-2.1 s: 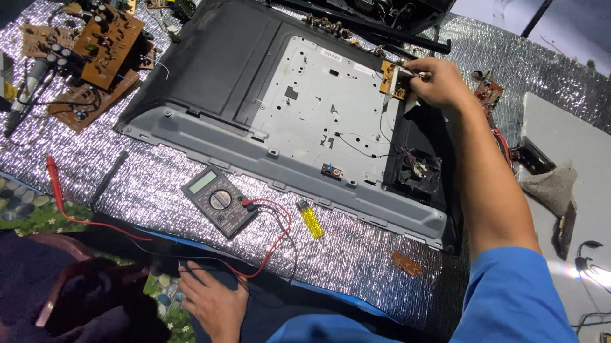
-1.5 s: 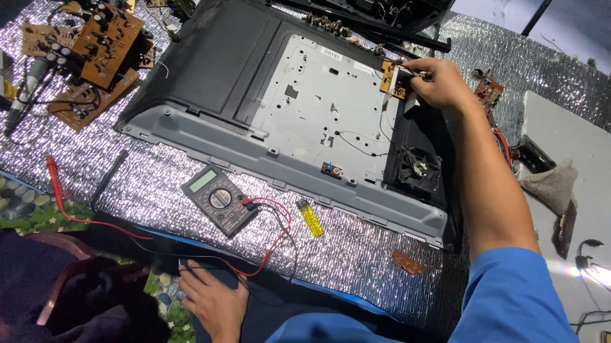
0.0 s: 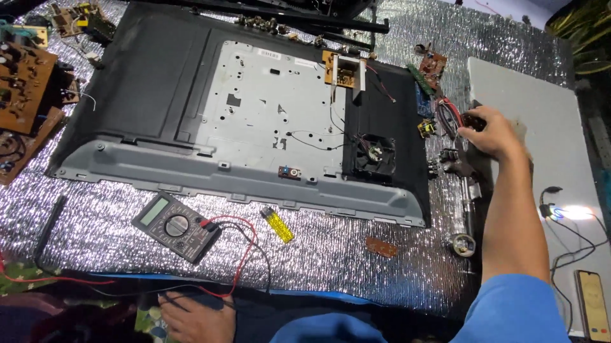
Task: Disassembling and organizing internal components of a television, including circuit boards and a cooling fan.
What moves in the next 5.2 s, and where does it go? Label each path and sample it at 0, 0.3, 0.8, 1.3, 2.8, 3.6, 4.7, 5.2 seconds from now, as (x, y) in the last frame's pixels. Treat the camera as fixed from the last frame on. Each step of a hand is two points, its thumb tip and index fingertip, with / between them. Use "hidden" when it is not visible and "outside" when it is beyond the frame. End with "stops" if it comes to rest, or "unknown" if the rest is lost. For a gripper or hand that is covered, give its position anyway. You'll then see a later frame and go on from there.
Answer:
reddish-brown rectangular circuit board: (432, 70) (432, 70) (432, 70) (432, 70) (382, 116) (358, 122) (380, 126) (367, 125)
left hand: (227, 292)/(166, 295) (226, 289)/(168, 294) (215, 293)/(165, 299) (223, 290)/(165, 295) stops
right hand: (459, 129)/(468, 113) (451, 92)/(457, 85) (429, 83)/(445, 76) (448, 74)/(457, 72) (415, 108)/(411, 104) (392, 112)/(389, 106) (404, 118)/(401, 113) (388, 109)/(387, 105)

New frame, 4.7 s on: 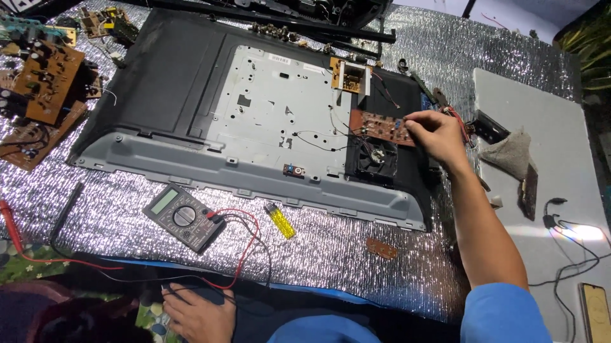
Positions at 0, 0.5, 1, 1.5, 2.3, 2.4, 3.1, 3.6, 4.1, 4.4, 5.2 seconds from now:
reddish-brown rectangular circuit board: (382, 128) (369, 125) (348, 122) (347, 121) (336, 121) (336, 121) (336, 121) (336, 121) (336, 121) (336, 121) (341, 123)
right hand: (408, 124)/(406, 120) (392, 115)/(392, 111) (378, 124)/(377, 110) (380, 123)/(379, 109) (400, 119)/(398, 104) (400, 119)/(397, 106) (347, 112)/(344, 105) (339, 119)/(334, 115) (339, 154)/(335, 142) (340, 160)/(336, 156) (363, 126)/(362, 122)

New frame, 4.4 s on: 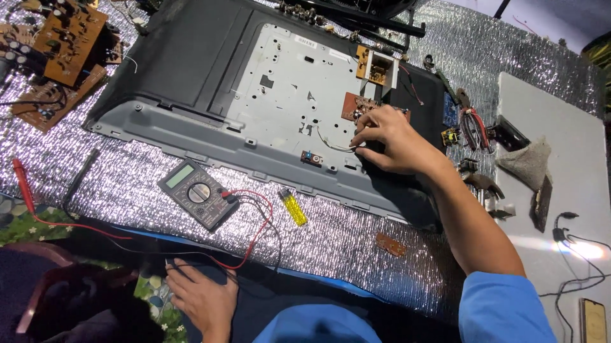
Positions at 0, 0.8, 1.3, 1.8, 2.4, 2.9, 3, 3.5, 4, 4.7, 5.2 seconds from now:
black cooling fan: (399, 155) (399, 155) (399, 155) (396, 151) (384, 150) stops
right hand: (357, 152)/(354, 147) (386, 119)/(385, 115) (390, 156)/(386, 122) (391, 173)/(385, 128) (378, 170)/(368, 126) (376, 170)/(376, 125) (378, 168)/(379, 123) (385, 174)/(381, 132) (380, 175)/(380, 130) (446, 157)/(456, 112) (481, 158)/(500, 134)

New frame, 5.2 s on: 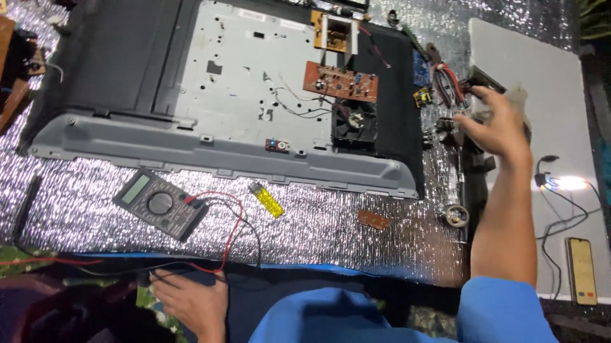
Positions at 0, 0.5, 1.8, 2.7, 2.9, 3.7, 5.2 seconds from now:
black cooling fan: (354, 122) (354, 122) (354, 122) (337, 123) stops
left hand: (217, 271)/(156, 274) (347, 303)/(355, 291) (215, 261)/(149, 271) stops
right hand: (455, 118)/(472, 89) (412, 105)/(418, 75) (377, 98)/(373, 73) (354, 149)/(345, 102) (357, 149)/(350, 100) (374, 109)/(372, 70) (471, 96)/(495, 80)

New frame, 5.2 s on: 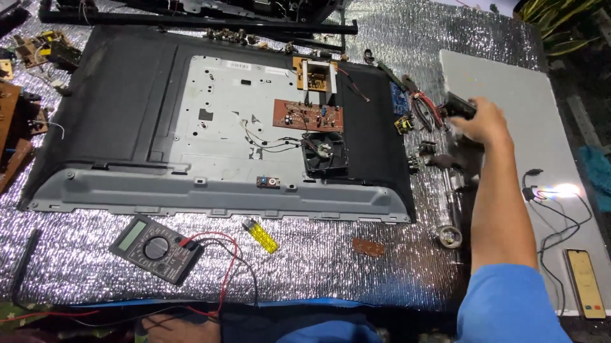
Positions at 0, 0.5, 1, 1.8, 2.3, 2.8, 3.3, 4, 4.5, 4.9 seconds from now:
black plastic cover: (460, 107) (468, 96) (471, 69) (470, 107) stops
small RCA jack block: (427, 149) (427, 149) (427, 149) (428, 147) (436, 141) (405, 151) (377, 164) hidden hidden (373, 166)
right hand: (450, 120)/(470, 104) (471, 100)/(477, 99) (487, 63)/(491, 59) (434, 152)/(432, 138) (448, 146)/(442, 137) (412, 160)/(410, 145) (367, 171)/(368, 157) (332, 177)/(328, 137) (333, 178)/(329, 133) (378, 179)/(365, 157)

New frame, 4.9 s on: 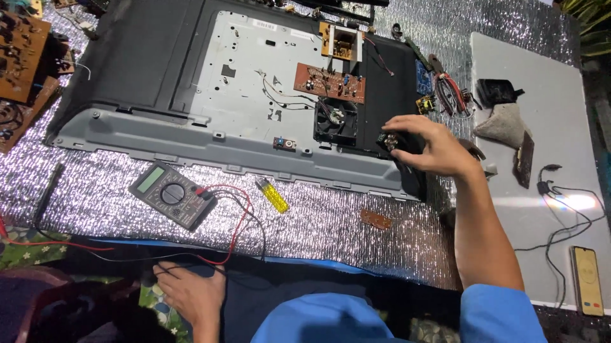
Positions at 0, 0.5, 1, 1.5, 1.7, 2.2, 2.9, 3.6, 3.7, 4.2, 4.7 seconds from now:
right hand: (394, 153)/(383, 130) (381, 156)/(383, 138) (376, 158)/(381, 135) (377, 156)/(378, 127) (377, 157)/(377, 121) (377, 150)/(377, 130) (387, 147)/(380, 127) (396, 161)/(402, 139) (395, 157)/(394, 130) (377, 157)/(377, 141) (371, 159)/(371, 142)

